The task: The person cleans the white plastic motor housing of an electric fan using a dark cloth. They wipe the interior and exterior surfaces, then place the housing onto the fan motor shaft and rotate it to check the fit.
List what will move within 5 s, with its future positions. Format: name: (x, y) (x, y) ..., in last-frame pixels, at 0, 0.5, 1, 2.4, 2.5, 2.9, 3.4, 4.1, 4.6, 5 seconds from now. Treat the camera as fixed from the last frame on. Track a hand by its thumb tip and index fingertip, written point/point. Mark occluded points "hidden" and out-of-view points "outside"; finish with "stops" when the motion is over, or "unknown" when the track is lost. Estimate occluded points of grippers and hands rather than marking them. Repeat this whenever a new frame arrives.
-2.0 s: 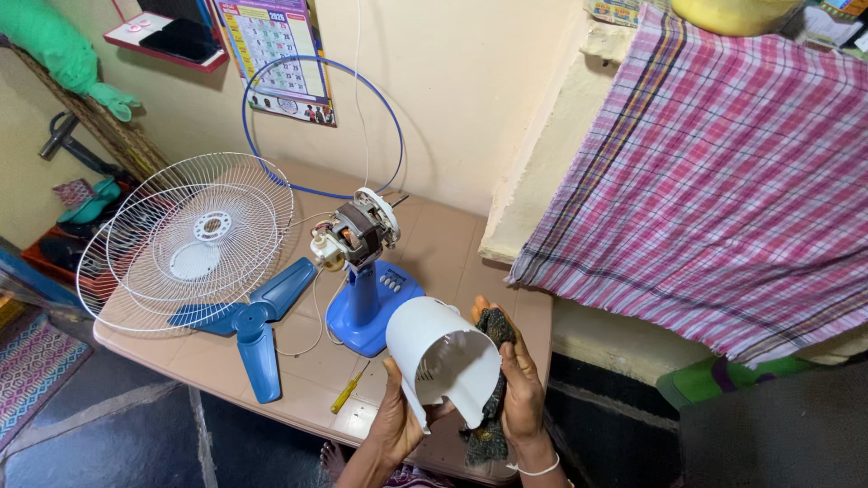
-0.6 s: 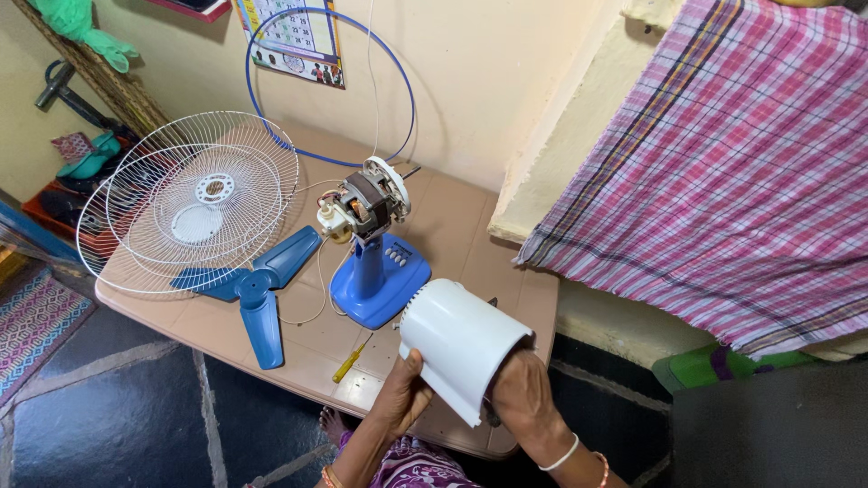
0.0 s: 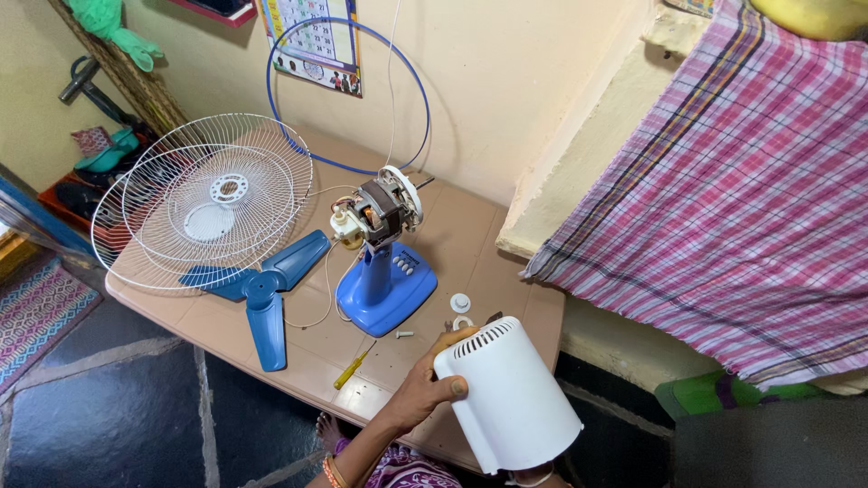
white plastic motor housing: (507, 393) (521, 382) (532, 360) (448, 304) (447, 305) (450, 304) (435, 292) (374, 315) (382, 323) (388, 320)
dark cloth: (481, 429) (473, 437) (486, 418) (523, 446) (523, 449) (522, 416) (491, 424) (501, 409) (480, 452) (483, 447)
left hand: (466, 381)/(474, 330) (486, 368)/(489, 324) (490, 328)/(495, 313) (434, 306)/(452, 306) (436, 314)/(450, 312) (425, 307)/(444, 305) (383, 283)/(431, 288) (331, 317)/(366, 308) (348, 331)/(373, 325) (345, 323)/(386, 318)
right hand: (480, 387)/(482, 375) (486, 382)/(491, 367) (501, 374)/(504, 357) (521, 412)/(515, 393) (521, 402)/(524, 388) (532, 386)/(525, 369) (494, 382)/(491, 390) (496, 377)/(504, 353) (455, 416)/(449, 398) (475, 419)/(476, 411)

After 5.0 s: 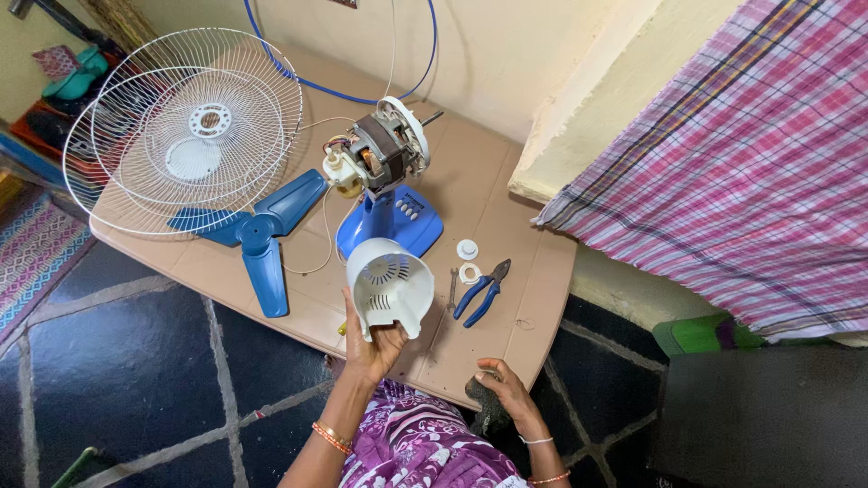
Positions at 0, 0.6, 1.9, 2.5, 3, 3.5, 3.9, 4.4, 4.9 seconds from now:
white plastic motor housing: (389, 286) (432, 295) (459, 271) (475, 278) (462, 272) (477, 283) (449, 270) (453, 272) (514, 317)
dark cloth: (488, 404) (516, 339) (436, 339) (463, 338) (458, 345) (482, 370) (461, 382) (518, 368) (483, 379)
left hand: (343, 291)/(388, 283) (381, 290)/(415, 283) (410, 246)/(444, 241) (418, 254)/(466, 249) (417, 244)/(459, 244) (430, 257)/(459, 251) (400, 250)/(441, 244) (407, 254)/(452, 247) (472, 292)/(497, 283)
right hand: (481, 378)/(482, 369) (520, 348)/(523, 325) (447, 338)/(433, 320) (474, 317)/(467, 297) (462, 320)/(449, 312) (462, 302)/(452, 285) (472, 387)/(448, 362) (532, 349)/(532, 332) (481, 331)/(481, 320)

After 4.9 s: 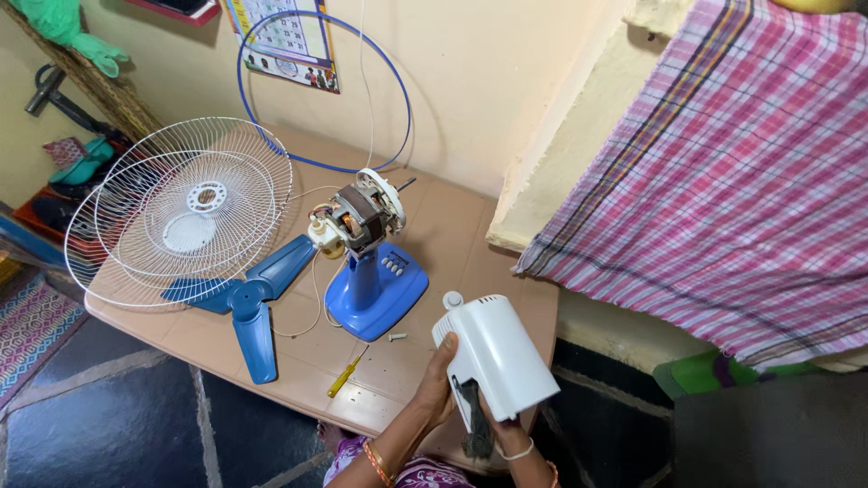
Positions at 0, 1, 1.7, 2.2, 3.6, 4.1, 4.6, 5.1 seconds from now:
white plastic motor housing: (495, 355) (521, 391) (517, 409) (460, 340) (459, 396) (448, 362) (450, 357) (432, 350)
dark cloth: (475, 423) (496, 446) (489, 458) (457, 443) (549, 349) (482, 368) (463, 339) (448, 371)
left hand: (451, 332)/(478, 323) (489, 374)/(485, 330) (502, 401)/(490, 346) (419, 312)/(427, 298) (439, 363)/(450, 357) (433, 348)/(430, 299) (445, 344)/(436, 300) (415, 342)/(418, 292)
right hand: (469, 373)/(468, 361) (496, 405)/(495, 386) (494, 415)/(494, 389) (469, 421)/(466, 380) (648, 364)/(650, 333) (476, 381)/(478, 345) (462, 340)/(469, 296) (447, 360)/(451, 312)

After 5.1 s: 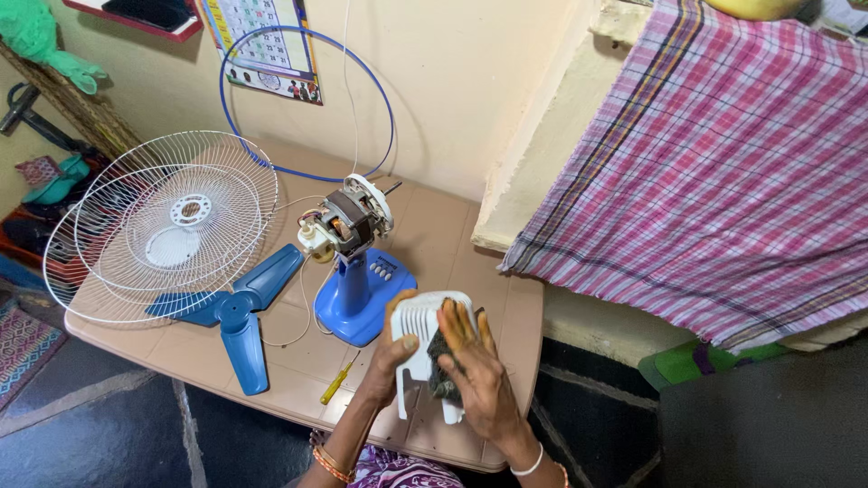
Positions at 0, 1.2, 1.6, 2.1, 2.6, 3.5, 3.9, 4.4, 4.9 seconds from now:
white plastic motor housing: (429, 348) (438, 354) (436, 369) (430, 362) (420, 361) (387, 336) (429, 366) (441, 357) (444, 366)
dark cloth: (445, 366) (481, 343) (484, 335) (447, 370) (438, 308) (481, 374) (451, 376) (450, 352) (449, 330)
left hand: (413, 340)/(414, 294) (405, 340)/(409, 309) (402, 369)/(412, 312) (425, 361)/(411, 305) (419, 351)/(399, 308) (370, 332)/(347, 293) (437, 379)/(409, 311) (456, 398)/(424, 313) (452, 403)/(428, 320)
right hand: (444, 356)/(446, 310) (477, 342)/(478, 310) (494, 339)/(493, 307) (442, 358)/(429, 325) (427, 334)/(425, 312) (482, 369)/(488, 334) (448, 342)/(435, 315) (448, 348)/(435, 321) (432, 337)/(431, 308)

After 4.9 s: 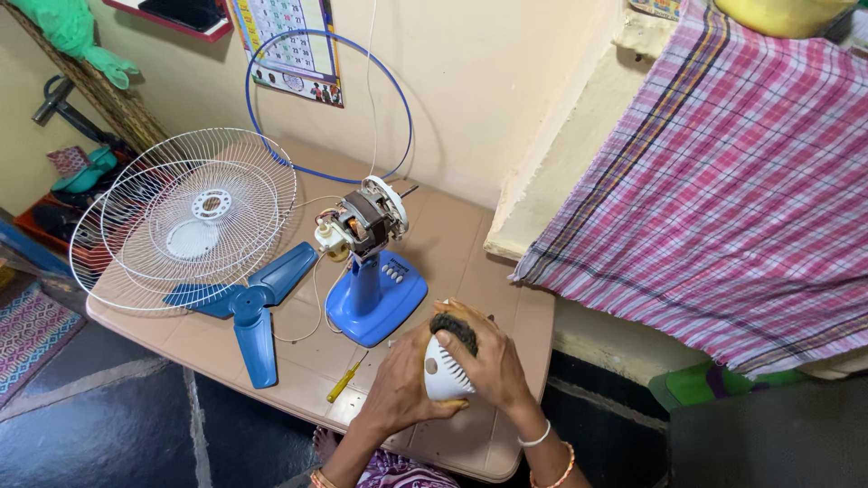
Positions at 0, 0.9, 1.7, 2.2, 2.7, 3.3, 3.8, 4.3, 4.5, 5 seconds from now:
white plastic motor housing: (449, 365) (399, 325) (330, 355) (268, 371) (224, 383) (178, 379) (180, 368) (162, 383) (165, 383) (158, 381)
dark cloth: (454, 329) (417, 375) (468, 422) (534, 331) (506, 321) stops
yellow-handled screwdriver: (345, 381) (345, 381) (345, 381) (345, 381) (345, 381) (345, 381) (345, 381) (338, 368) (333, 370) (415, 382)
left hand: (456, 402)/(435, 318) (402, 334)/(359, 289) (285, 347)/(313, 333) (214, 379)/(247, 356) (165, 397)/(210, 363) (112, 381)/(164, 353) (116, 364)/(174, 347) (98, 375)/(156, 358) (102, 376)/(158, 361) (90, 380)/(150, 357)
right hand: (439, 334)/(439, 306) (444, 380)/(415, 338) (476, 395)/(478, 368) (533, 309)/(557, 300) (433, 425)/(428, 441) (380, 411)/(372, 433) (344, 391)/(335, 397) (315, 373)/(344, 370) (316, 381)/(343, 359) (343, 371)/(355, 361)

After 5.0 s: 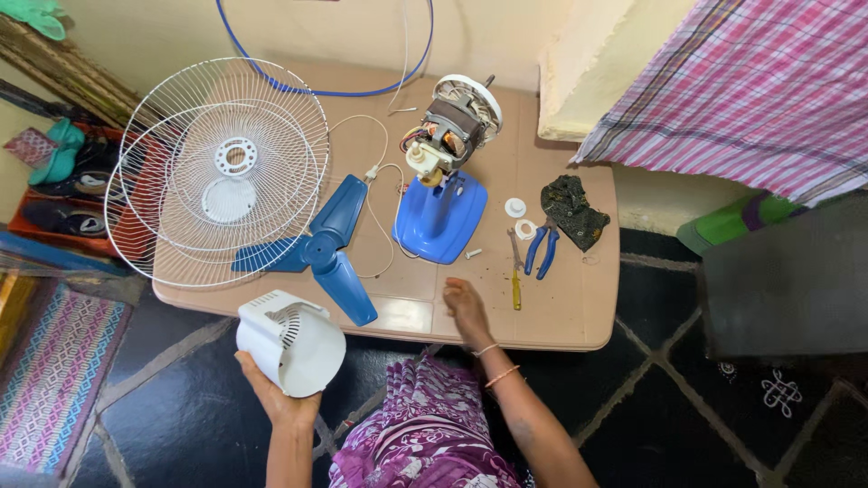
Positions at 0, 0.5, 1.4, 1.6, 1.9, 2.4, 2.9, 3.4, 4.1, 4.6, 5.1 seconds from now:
white plastic motor housing: (290, 343) (292, 372) (307, 348) (315, 344) (356, 312) (422, 293) (418, 288) (373, 294) (361, 293) (384, 311) (422, 297)
left hand: (233, 358)/(269, 324) (237, 387)/(270, 355) (256, 354)/(287, 332) (264, 345)/(297, 323) (337, 316)/(304, 306) (437, 322)/(400, 283) (428, 314)/(395, 273) (326, 299)/(368, 287) (352, 303)/(392, 292) (324, 298)/(372, 284) (368, 318)/(371, 259)
right hand: (444, 292)/(447, 281) (394, 285)/(398, 263) (439, 296)/(467, 271) (405, 345)/(401, 311) (462, 282)/(472, 259) (488, 332)/(486, 322) (488, 334)/(481, 321) (475, 322)/(468, 310) (434, 312)/(435, 286) (427, 326)/(422, 288) (475, 286)/(468, 282)

